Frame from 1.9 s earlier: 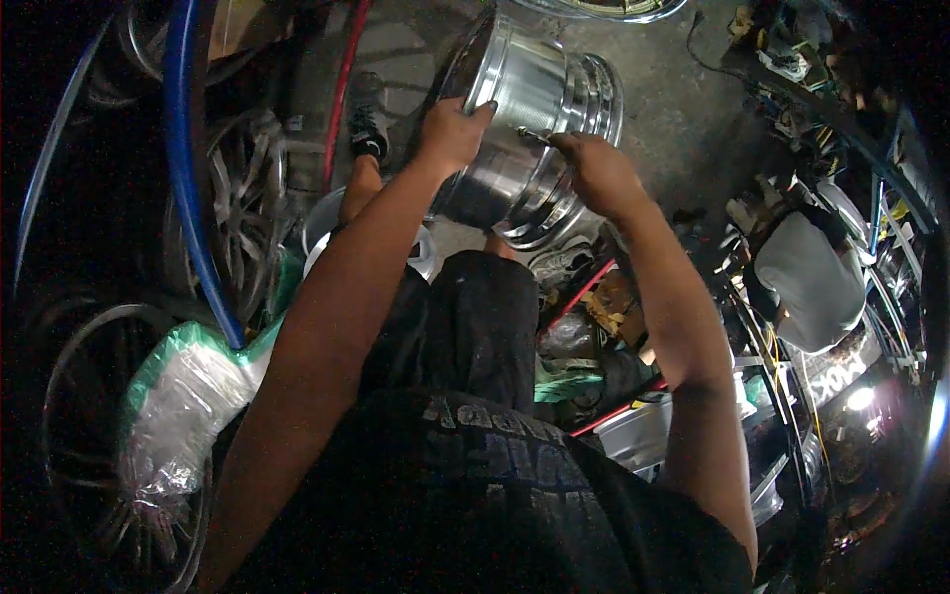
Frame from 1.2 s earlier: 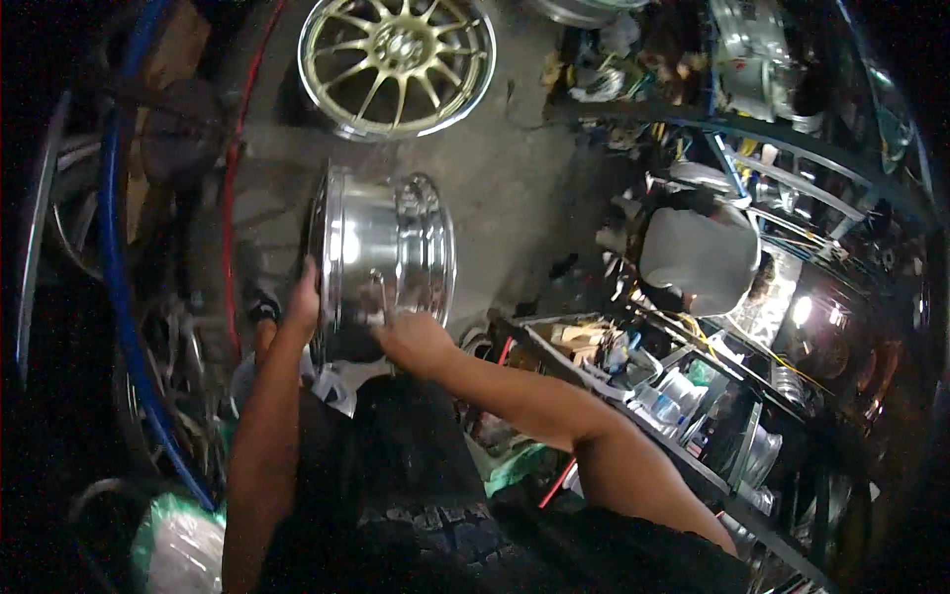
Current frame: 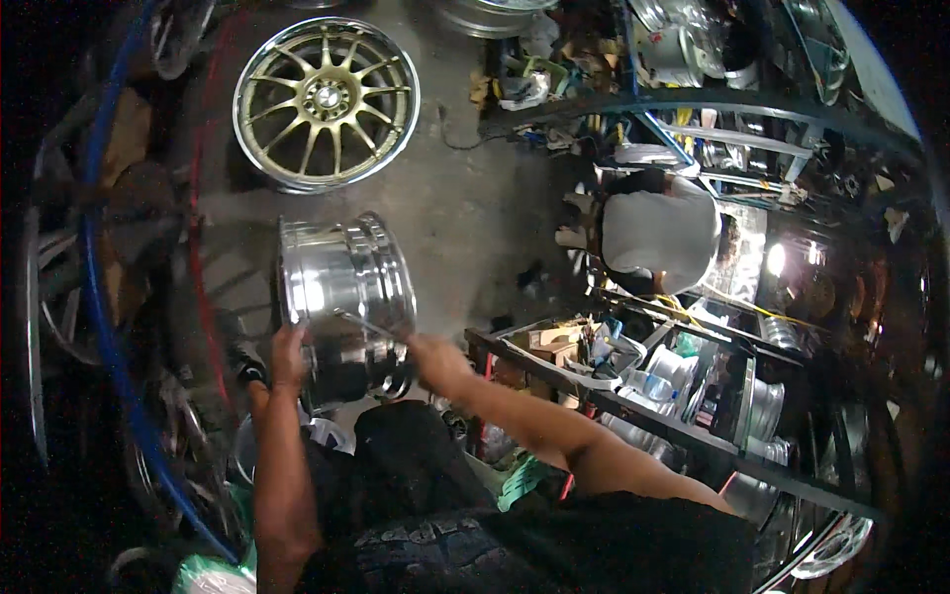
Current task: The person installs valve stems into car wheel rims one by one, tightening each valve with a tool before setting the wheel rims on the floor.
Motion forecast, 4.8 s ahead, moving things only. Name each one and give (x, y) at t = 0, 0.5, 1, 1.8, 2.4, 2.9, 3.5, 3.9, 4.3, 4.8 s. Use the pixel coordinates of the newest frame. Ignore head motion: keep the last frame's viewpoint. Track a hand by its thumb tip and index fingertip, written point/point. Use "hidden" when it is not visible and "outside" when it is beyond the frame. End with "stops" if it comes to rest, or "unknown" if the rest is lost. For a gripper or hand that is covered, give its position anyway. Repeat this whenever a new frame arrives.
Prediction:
metal wrench: (374, 328) (383, 333) (395, 339) (388, 328) (373, 294) (358, 317) (360, 323) (355, 313) (369, 297) (368, 331)
left hand: (301, 331)/(305, 322) (292, 324)/(300, 324) (313, 343)/(294, 324) (299, 308)/(302, 314) (305, 311)/(314, 326) (310, 320)/(317, 333) (309, 319)/(310, 326) (314, 317)/(313, 320) (316, 321)/(311, 325) (313, 338)/(315, 339)
right hand: (415, 364)/(406, 345) (290, 361)/(275, 348) (443, 370)/(434, 363) (371, 325)/(369, 318) (359, 313)/(356, 305) (361, 326)/(355, 318) (363, 323)/(366, 319) (359, 315)/(357, 308) (360, 315)/(355, 310) (362, 338)/(358, 331)

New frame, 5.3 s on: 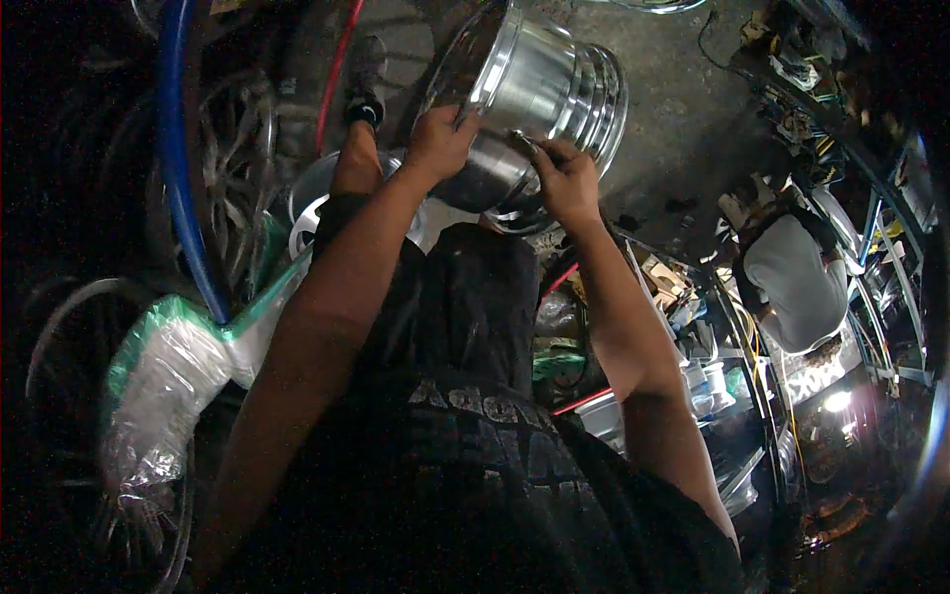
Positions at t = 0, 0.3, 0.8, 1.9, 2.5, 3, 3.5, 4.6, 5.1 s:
gold-spoked chrome wheel rim: (524, 113) (522, 113) (523, 112) (540, 117) (512, 109) (509, 98) (614, 167) (590, 154) (534, 119)
metal wrench: (534, 150) (533, 149) (531, 150) (569, 252) (561, 237) (564, 245) (582, 202) (664, 225) (613, 190)
left hand: (476, 113)/(468, 122) (477, 114)/(468, 122) (480, 112)/(472, 117) (497, 97)/(496, 63) (490, 77)/(457, 60) (444, 67)/(428, 59) (558, 181)/(555, 155) (489, 89)/(474, 96) (418, 46)/(413, 53)
right hand: (533, 151)/(535, 147) (532, 151)/(534, 149) (533, 149)/(529, 150) (586, 244)/(576, 244) (563, 239)/(554, 236) (568, 247)/(566, 241) (578, 206)/(581, 199) (662, 219)/(654, 222) (609, 183)/(603, 188)

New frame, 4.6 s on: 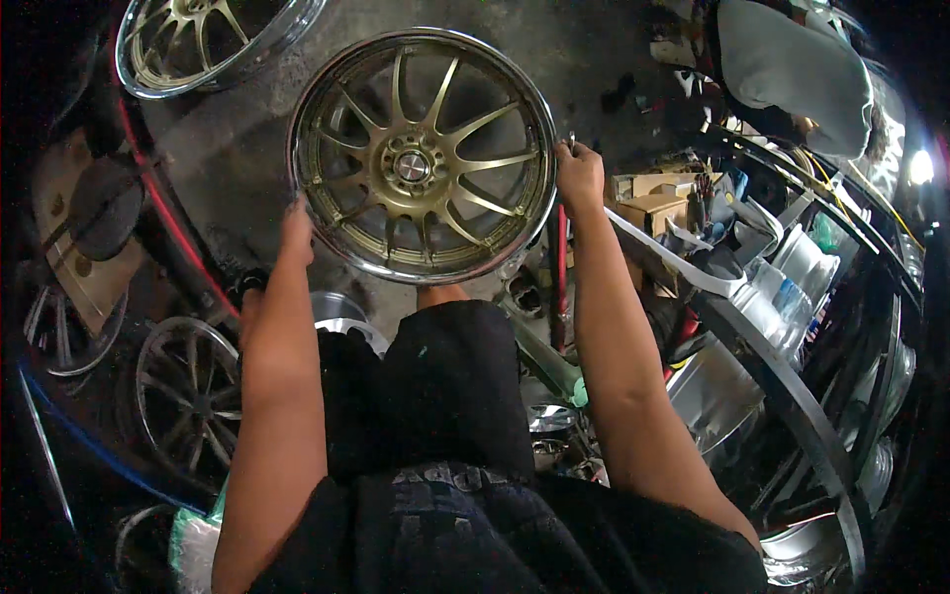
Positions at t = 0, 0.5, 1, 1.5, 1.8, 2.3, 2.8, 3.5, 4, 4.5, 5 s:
gold-spoked chrome wheel rim: (420, 157) (339, 185) (308, 197) stops
metal wrench: (572, 144) (488, 161) (451, 221) (452, 229) (462, 278) (481, 303) (497, 324) (445, 324) (524, 300) (568, 271) (593, 261)
left hand: (298, 195)/(306, 205) (217, 229)/(229, 229) (193, 228)/(207, 231) (236, 222)/(224, 222) (387, 209)/(390, 201) (393, 190)/(395, 184) (405, 193)/(409, 186) (281, 376)/(268, 363) (277, 384)/(272, 366) (332, 463)/(337, 454) (390, 456)/(386, 448)
right hand: (559, 142)/(561, 151) (473, 160)/(480, 168) (438, 189)/(439, 194) (433, 196)/(439, 202) (459, 277)/(459, 276) (501, 324)/(494, 320) (500, 316)/(496, 313) (440, 326)/(447, 323) (525, 302)/(525, 305) (568, 266)/(565, 267) (589, 268)/(583, 254)

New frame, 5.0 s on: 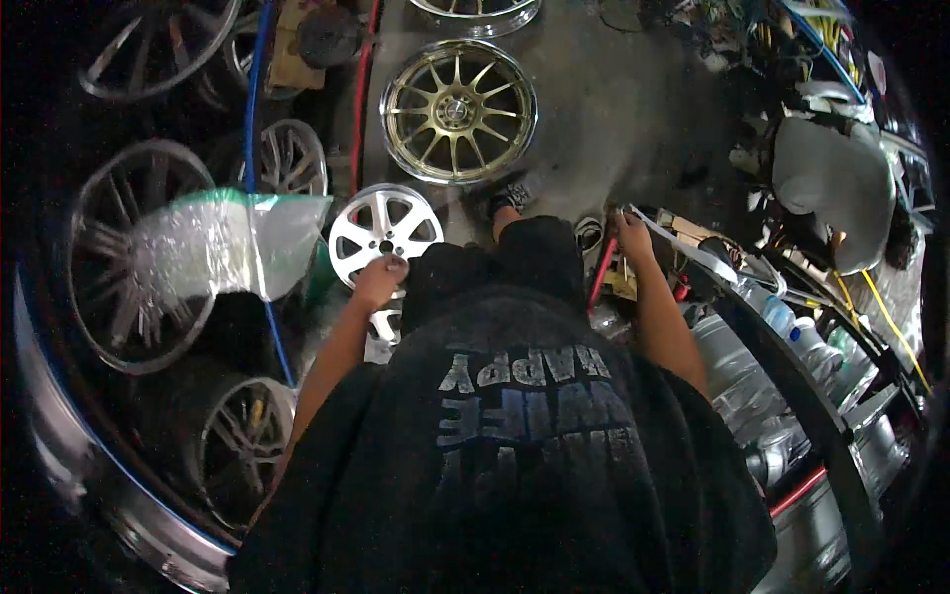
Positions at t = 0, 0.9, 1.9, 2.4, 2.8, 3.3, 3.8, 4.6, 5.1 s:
metal wrench: (620, 217) hidden hidden hidden (562, 240) (637, 196) (690, 135) outside outside
left hand: (404, 270)/(403, 268) (449, 393)/(450, 389) (433, 385)/(435, 380) (424, 377)/(426, 373) (431, 370)/(432, 367) (404, 311)/(403, 308) (490, 186)/(482, 180) outside (445, 62)/(437, 65)
right hand: (615, 213)/(615, 216) (494, 222)/(503, 216) (490, 223)/(501, 217) (515, 229)/(525, 225) (554, 242)/(562, 240) (634, 210)/(630, 197) (683, 130)/(689, 133) outside outside

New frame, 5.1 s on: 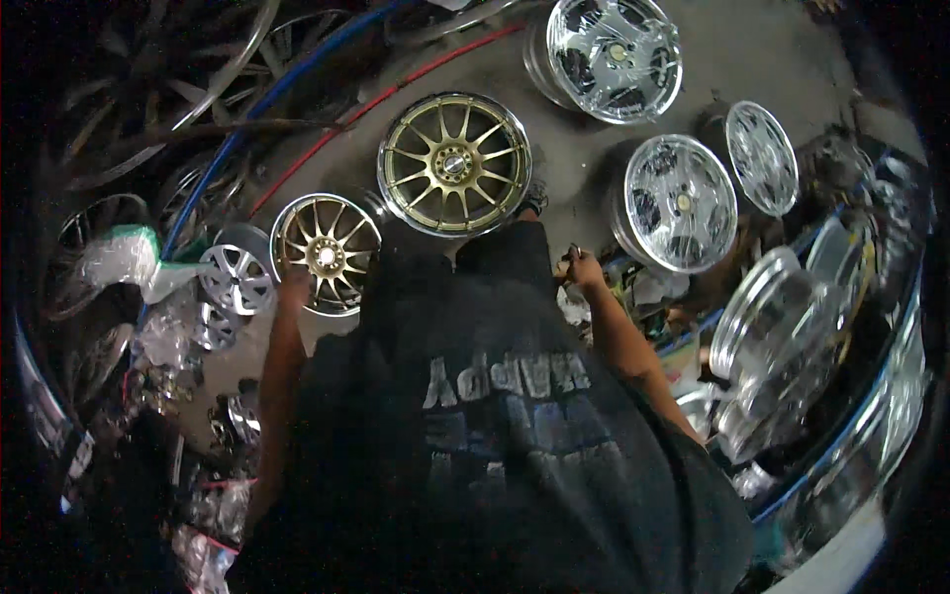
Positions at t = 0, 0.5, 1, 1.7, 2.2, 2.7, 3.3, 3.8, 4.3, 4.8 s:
gold-spoked chrome wheel rim: (454, 165) (454, 165) (453, 167) (490, 156) (491, 141) (448, 138) (430, 152) stops
metal wrench: (574, 257) (577, 155) (529, 142) (556, 145) (536, 149) (527, 164) (445, 140) (431, 144) (428, 144) (429, 169)
left hand: (312, 275)/(311, 266) (409, 243)/(406, 243) (368, 188)/(369, 203) (407, 171)/(406, 177) (439, 154)/(436, 161) (414, 162)/(404, 173) (389, 167)/(387, 174) (397, 160)/(402, 170) stops
right hand: (570, 247)/(571, 252) (568, 155)/(571, 164) (522, 146)/(526, 148) (544, 148)/(552, 150) (524, 155)/(534, 151) (535, 163)/(531, 161) (438, 144)/(437, 141) (431, 147)/(427, 145) (432, 149)/(428, 150) (425, 180)/(424, 169)

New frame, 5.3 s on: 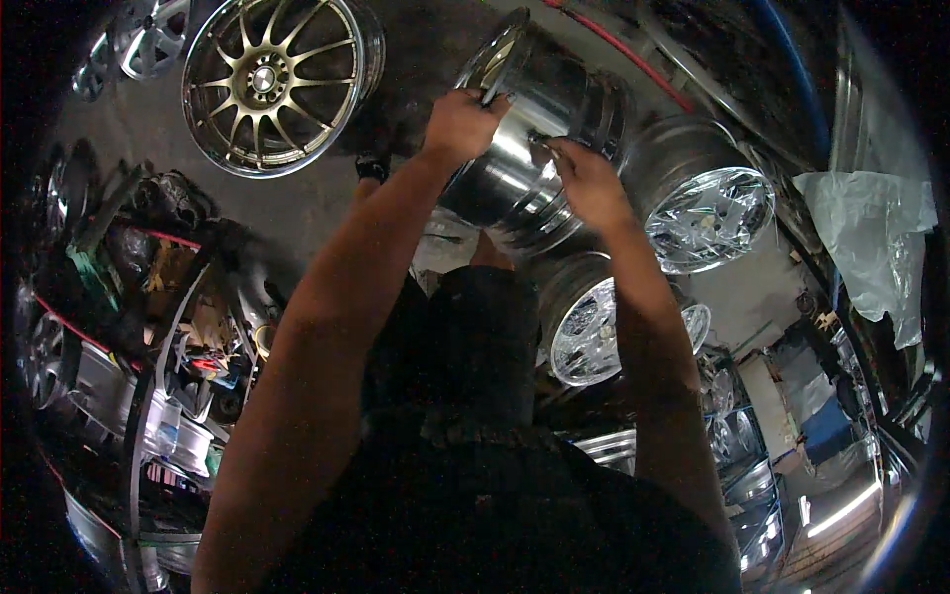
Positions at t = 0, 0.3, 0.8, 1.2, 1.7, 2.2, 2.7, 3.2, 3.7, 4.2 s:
gold-spoked chrome wheel rim: (534, 134) (532, 136) (521, 135) (525, 133) (532, 142) (534, 140) (517, 138) (529, 144) (516, 141) (514, 138)
metal wrench: (552, 151) (553, 144) (549, 151) (532, 158) (550, 156) (557, 152) (520, 167) (545, 176) (550, 160) (577, 151)
right hand: (562, 156)/(554, 142) (562, 152)/(552, 138) (551, 170)/(546, 153) (509, 181)/(515, 158) (559, 164)/(552, 148) (556, 154)/(546, 141) (498, 175)/(503, 157) (549, 187)/(547, 168) (552, 165)/(540, 152) (555, 163)/(540, 149)

